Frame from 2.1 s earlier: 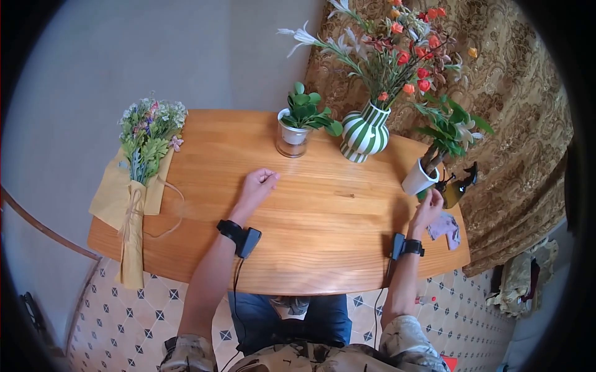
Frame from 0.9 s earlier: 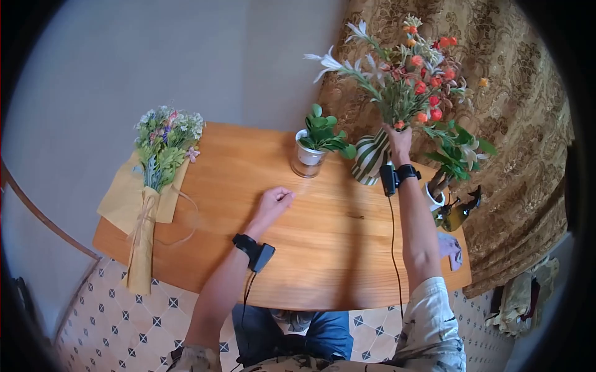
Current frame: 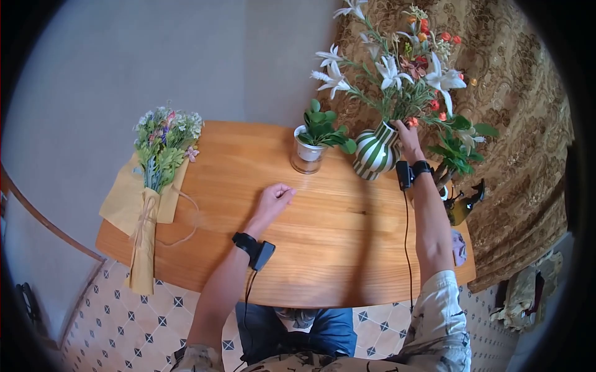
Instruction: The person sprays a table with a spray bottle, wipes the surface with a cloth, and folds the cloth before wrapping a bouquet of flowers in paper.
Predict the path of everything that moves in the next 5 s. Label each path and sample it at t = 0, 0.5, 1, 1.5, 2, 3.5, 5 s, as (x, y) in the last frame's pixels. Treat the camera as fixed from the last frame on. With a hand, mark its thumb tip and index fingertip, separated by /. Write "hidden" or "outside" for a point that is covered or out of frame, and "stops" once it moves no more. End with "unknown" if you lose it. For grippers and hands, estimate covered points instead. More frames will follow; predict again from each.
purple cleaning cloth: (458, 246) (458, 246) (458, 246) (458, 246) (459, 244) (328, 213) (275, 190)
left hand: (295, 191)/(293, 196) (295, 191)/(293, 195) (295, 191)/(293, 196) (294, 191)/(292, 194) (293, 191)/(291, 194) (288, 197)/(285, 191) (264, 205)/(263, 183)
right hand: (395, 122)/(393, 124) (393, 122)/(389, 124) (401, 147)/(414, 138) (457, 221)/(454, 220) (440, 236)/(449, 234) (344, 217)/(344, 207) (371, 200)/(369, 200)

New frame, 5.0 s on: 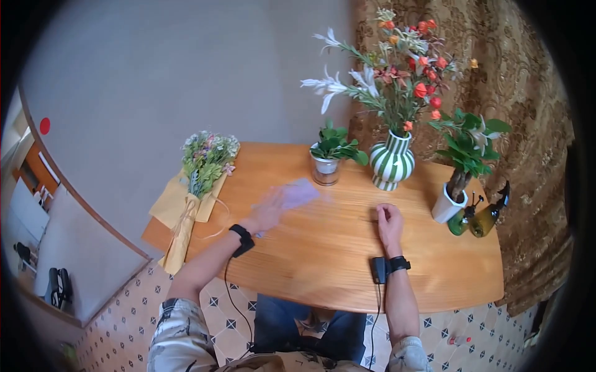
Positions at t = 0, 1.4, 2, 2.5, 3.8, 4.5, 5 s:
purple cleaning cloth: (292, 198) (266, 162) (279, 193) (265, 151) (284, 172) (298, 196) (334, 210)
left hand: (284, 211)/(285, 193) (269, 171)/(266, 161) (278, 205)/(276, 191) (269, 155)/(261, 148) (285, 182)/(284, 176) (293, 174)/(300, 176) (341, 225)/(346, 222)

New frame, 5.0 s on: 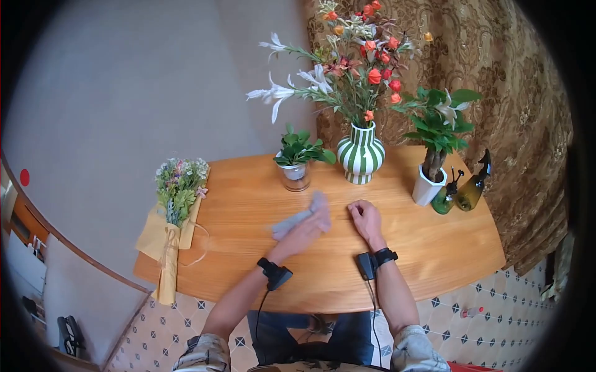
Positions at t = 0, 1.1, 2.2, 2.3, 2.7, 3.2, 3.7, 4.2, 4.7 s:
purple cleaning cloth: (305, 217) (314, 233) (380, 222) (366, 223) (370, 233) (453, 232) (461, 233) (398, 231) (395, 218)
left hand: (318, 229)/(323, 224) (294, 216)/(295, 209) (267, 212)/(272, 211) stops
right hand: (352, 207)/(353, 209) (325, 230)/(331, 207) (378, 237)/(384, 230) (362, 238)/(369, 229) (372, 246)/(376, 235) (456, 242)/(458, 237) (458, 241)/(464, 242) (400, 246)/(405, 240) (401, 229)/(403, 224)

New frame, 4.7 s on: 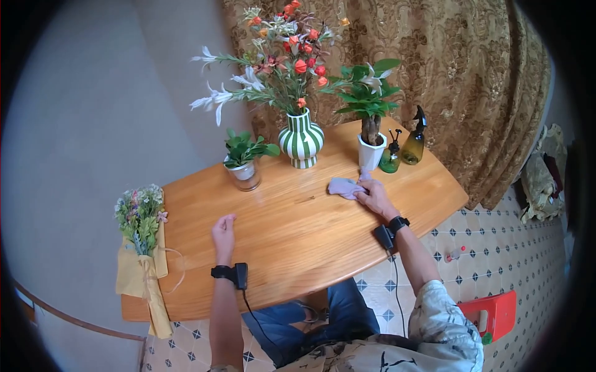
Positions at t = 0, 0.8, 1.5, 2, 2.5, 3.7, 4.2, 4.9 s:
purple cleaning cloth: (349, 187) (368, 180) (371, 167) (367, 167) (366, 166) (367, 167) (363, 170) (305, 194)
right hand: (358, 194)/(358, 189) (373, 187)/(375, 183) (376, 164)/(376, 168) (374, 164)/(375, 165) (372, 164)/(374, 164) (373, 164)/(374, 164) (368, 170)/(371, 171) (300, 201)/(306, 194)

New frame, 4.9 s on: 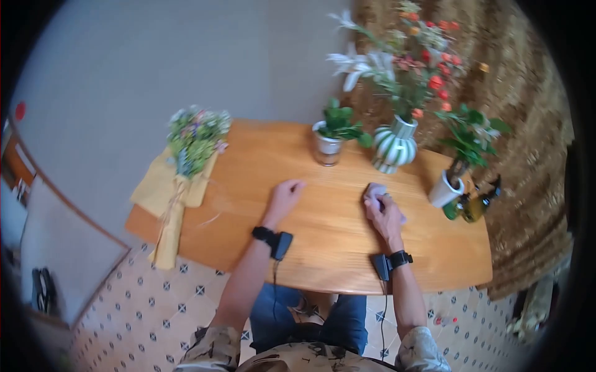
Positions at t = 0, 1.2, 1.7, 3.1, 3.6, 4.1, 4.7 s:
purple cleaning cloth: (378, 197) (337, 206) (342, 195) (282, 180) (275, 163) (296, 196) (326, 231)
left hand: (303, 185)/(302, 185) (318, 204)/(319, 177) (311, 190)/(301, 191) (280, 181)/(268, 165) (274, 166)/(267, 152) (295, 207)/(298, 188) (332, 237)/(340, 219)
right hand: (372, 202)/(378, 198) (355, 192)/(355, 187) (373, 182)/(371, 179) (365, 186)/(359, 185) stops

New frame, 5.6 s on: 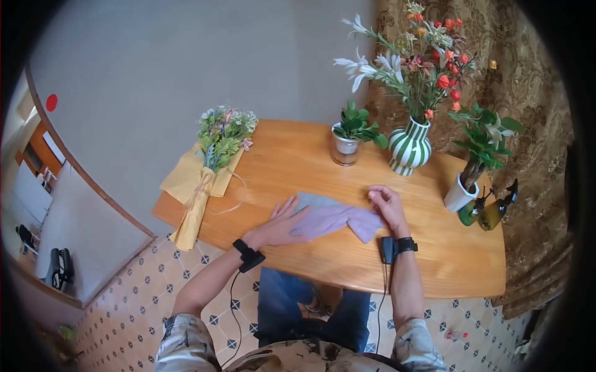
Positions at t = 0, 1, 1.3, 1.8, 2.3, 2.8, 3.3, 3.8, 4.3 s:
purple cleaning cloth: (333, 218) (335, 219) (339, 218) (332, 218) (329, 219) (347, 217) (380, 214) (399, 200) (381, 187)
left hand: (308, 242)/(308, 206) (291, 211)/(294, 207) (294, 206)/(297, 203) (298, 211)/(293, 197) (295, 223)/(287, 208) (310, 226)/(303, 200) (345, 245)/(340, 219) (370, 232)/(368, 232) (338, 157)/(339, 164)
right hand: (372, 193)/(371, 191) (388, 215)/(389, 214) (396, 212)/(396, 211) (375, 230)/(383, 218) (374, 230)/(379, 232) (392, 198)/(392, 202) (423, 179)/(419, 183) (446, 172)/(440, 174) (448, 168)/(446, 174)

